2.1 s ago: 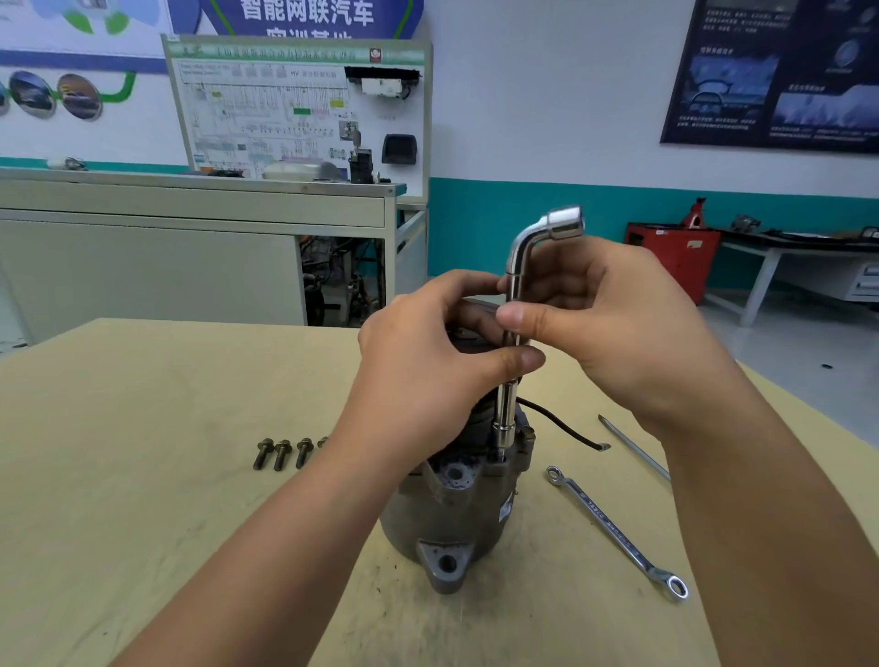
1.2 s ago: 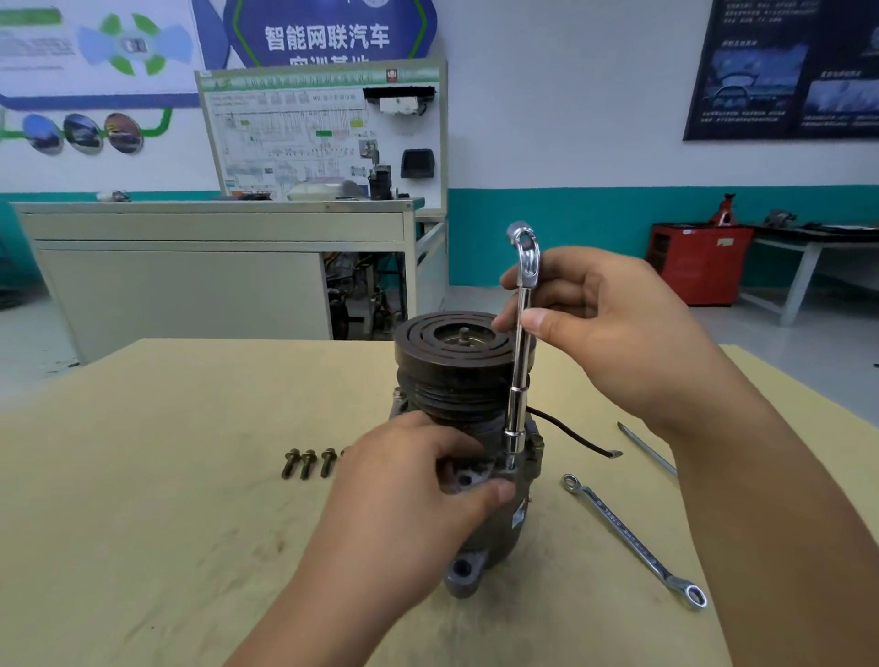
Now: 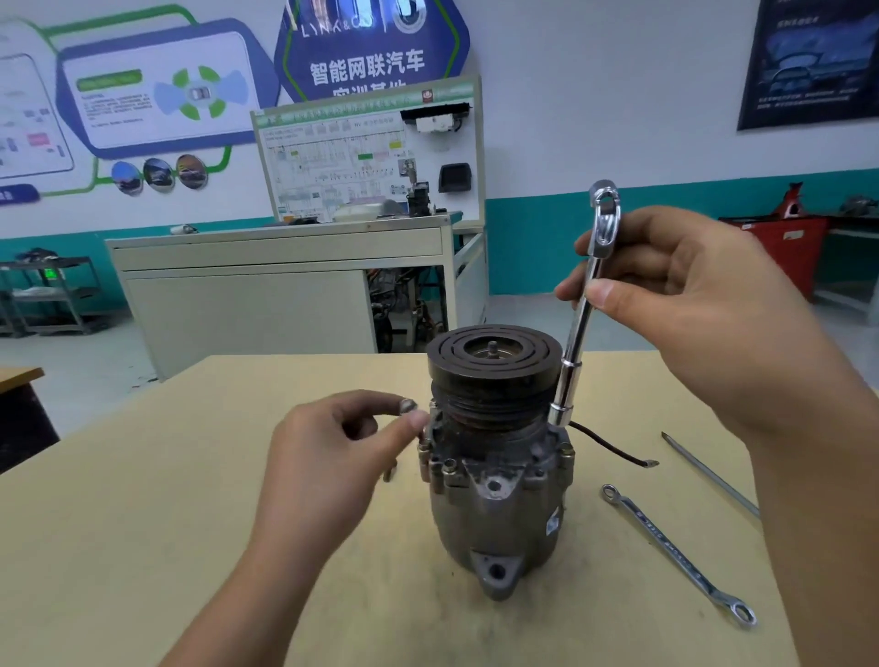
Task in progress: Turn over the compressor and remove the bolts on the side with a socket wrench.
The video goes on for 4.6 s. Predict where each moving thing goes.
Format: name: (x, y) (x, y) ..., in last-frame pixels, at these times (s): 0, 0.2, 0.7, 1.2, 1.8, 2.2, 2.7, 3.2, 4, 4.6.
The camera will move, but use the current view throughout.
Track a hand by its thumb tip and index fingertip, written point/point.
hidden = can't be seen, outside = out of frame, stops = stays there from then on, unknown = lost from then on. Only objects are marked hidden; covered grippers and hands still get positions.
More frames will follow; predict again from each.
chrome L-shaped socket wrench: (581, 309) (581, 311) (579, 316) (584, 320) (597, 321) (602, 331) (565, 365) (545, 367) (543, 373) (543, 394)
silver-headed bolt: (398, 437) (310, 430) hidden hidden (321, 467) stops
left hand: (425, 408)/(418, 418) (316, 410)/(311, 421) (318, 462)/(312, 472) (325, 451)/(315, 462) (484, 453)/(438, 391) (534, 494)/(443, 382) (494, 503)/(453, 398) (490, 497)/(450, 405) (489, 492)/(452, 404) (481, 498)/(449, 403)
right hand: (573, 285)/(563, 257) (569, 286)/(559, 258) (572, 290)/(560, 254) (572, 289)/(561, 257) (568, 290)/(576, 270) (565, 294)/(582, 280) (540, 329)/(544, 311) (516, 333)/(529, 319) (526, 275)/(509, 285) (534, 246)/(506, 291)

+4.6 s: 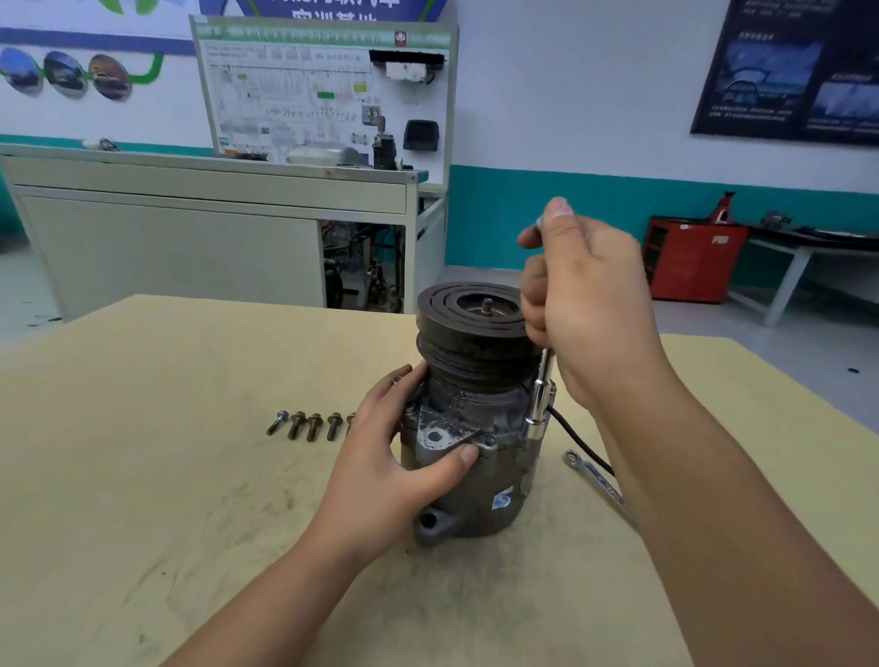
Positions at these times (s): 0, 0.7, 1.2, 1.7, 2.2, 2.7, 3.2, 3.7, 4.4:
chrome L-shaped socket wrench: (547, 355) (566, 335) (615, 237) (636, 436) (607, 452) (604, 494) (582, 502) (572, 468) (583, 479)
left hand: (475, 458)/(441, 359) (472, 455)/(436, 364) (473, 451)/(432, 360) (470, 448)/(428, 358) (472, 442)/(425, 356) (472, 440)/(426, 355) (471, 441)/(424, 354) (472, 439)/(425, 354) (484, 425)/(427, 356)
right hand: (556, 197)/(523, 242) (538, 346)/(524, 326) (601, 251)/(572, 268) (648, 450)/(631, 501) (624, 454)/(608, 512) (576, 464)/(577, 509) (543, 461)/(547, 505) (533, 426)/(532, 461) (541, 425)/(523, 465)

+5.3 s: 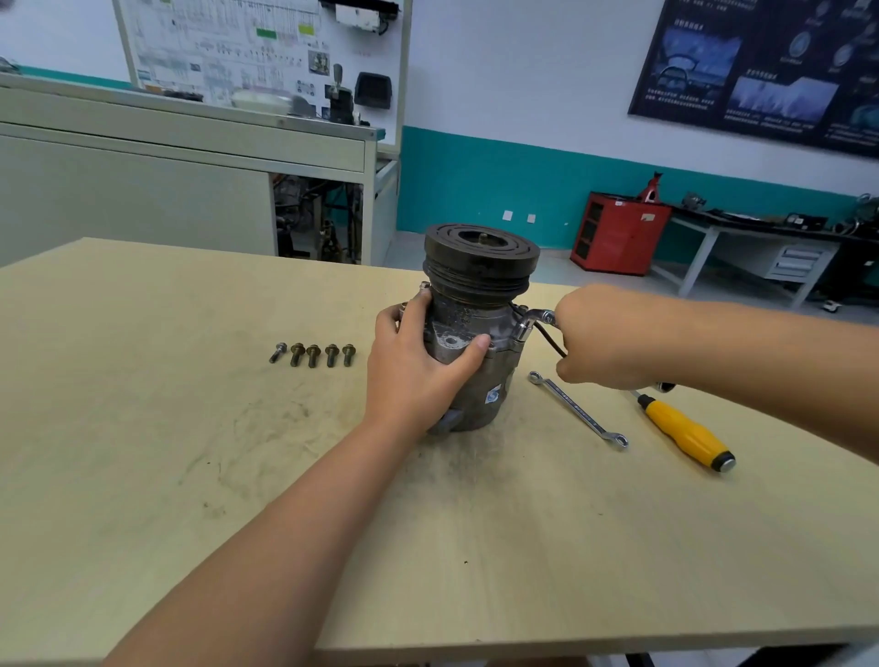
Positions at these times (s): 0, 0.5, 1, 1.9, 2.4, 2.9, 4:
chrome L-shaped socket wrench: (552, 319) (567, 321) (575, 317) (551, 299) (569, 318) (566, 321) (527, 324)
right hand: (555, 357)/(579, 354) (575, 348)/(591, 344) (574, 327)/(583, 323) (547, 299)/(561, 308) (578, 326)/(582, 328) (562, 318)/(586, 327) (561, 355)/(540, 358)

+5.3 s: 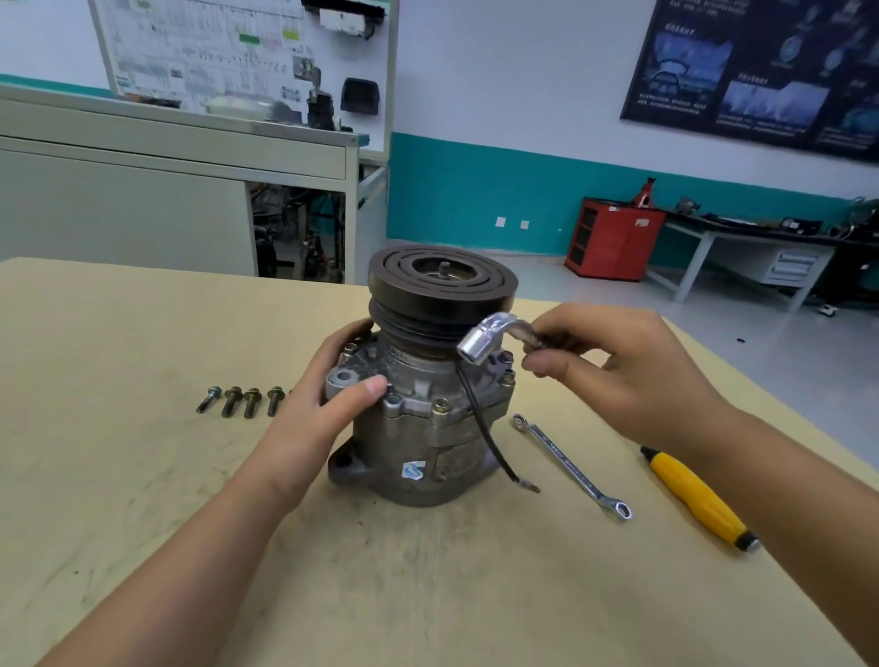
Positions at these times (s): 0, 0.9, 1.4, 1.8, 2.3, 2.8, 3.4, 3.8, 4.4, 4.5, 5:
chrome L-shaped socket wrench: (525, 334) (479, 281) (465, 290) (457, 292) (460, 295) (455, 296) (459, 286) (464, 288) (459, 292) stops
left hand: (384, 385)/(381, 322) (383, 379)/(372, 320) (382, 379)/(374, 320) (353, 326)/(347, 286) (482, 279)/(490, 256) (475, 276)/(463, 278) (485, 300)/(469, 296) (483, 310)/(484, 288) (477, 310)/(474, 296) (486, 321)/(457, 298) (462, 301)/(491, 292)
right hand: (518, 357)/(512, 356) (460, 223)/(480, 198) (451, 225)/(475, 211) (437, 235)/(467, 233) (432, 238)/(452, 223) (487, 158)/(478, 173) (476, 181)/(463, 199) (446, 252)/(459, 268) (450, 262)/(444, 255) (446, 268)/(458, 261) (460, 252)/(440, 249)

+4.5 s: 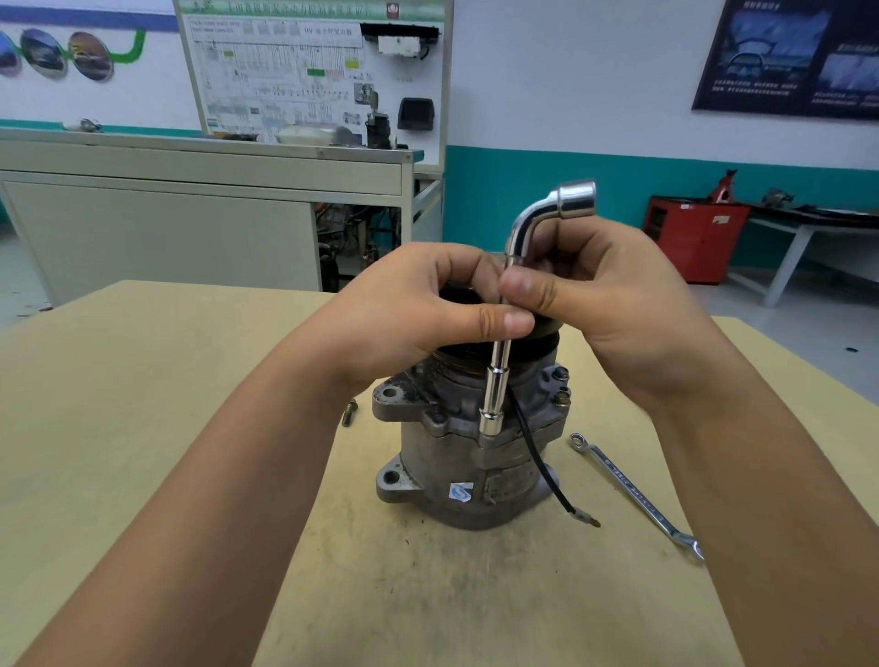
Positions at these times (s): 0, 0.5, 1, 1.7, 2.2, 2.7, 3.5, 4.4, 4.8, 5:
left hand: (536, 340)/(506, 314) (509, 318)/(541, 308) (528, 327)/(514, 317) (514, 303)/(539, 311) (526, 317)/(505, 314) (511, 302)/(537, 306) (510, 308)/(541, 294) (507, 303)/(542, 288) (518, 318)/(507, 312) (520, 315)/(540, 300)
right hand: (491, 285)/(504, 276) (506, 267)/(485, 264) (492, 281)/(494, 270) (488, 267)/(483, 268) (493, 268)/(495, 264) (498, 264)/(486, 264) (504, 261)/(495, 263) (507, 263)/(488, 262) (491, 279)/(489, 270) (496, 268)/(498, 275)

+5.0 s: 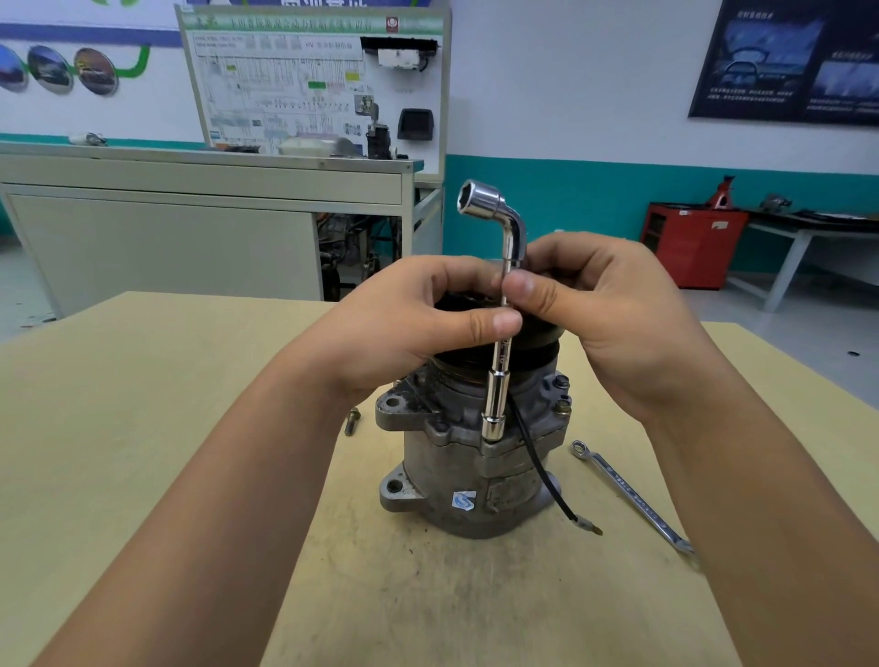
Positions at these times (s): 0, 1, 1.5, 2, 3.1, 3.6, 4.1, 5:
left hand: (520, 326)/(539, 311) (525, 334)/(509, 317) (512, 327)/(530, 308) (520, 330)/(513, 327) (515, 324)/(534, 308) (525, 331)/(505, 329) (514, 321)/(530, 317) (511, 320)/(534, 308)
right hand: (496, 281)/(498, 288) (490, 290)/(493, 290) (492, 278)/(478, 285) (505, 283)/(491, 281) (501, 274)/(479, 272) (508, 283)/(493, 292) (502, 276)/(482, 281) (505, 276)/(486, 286)

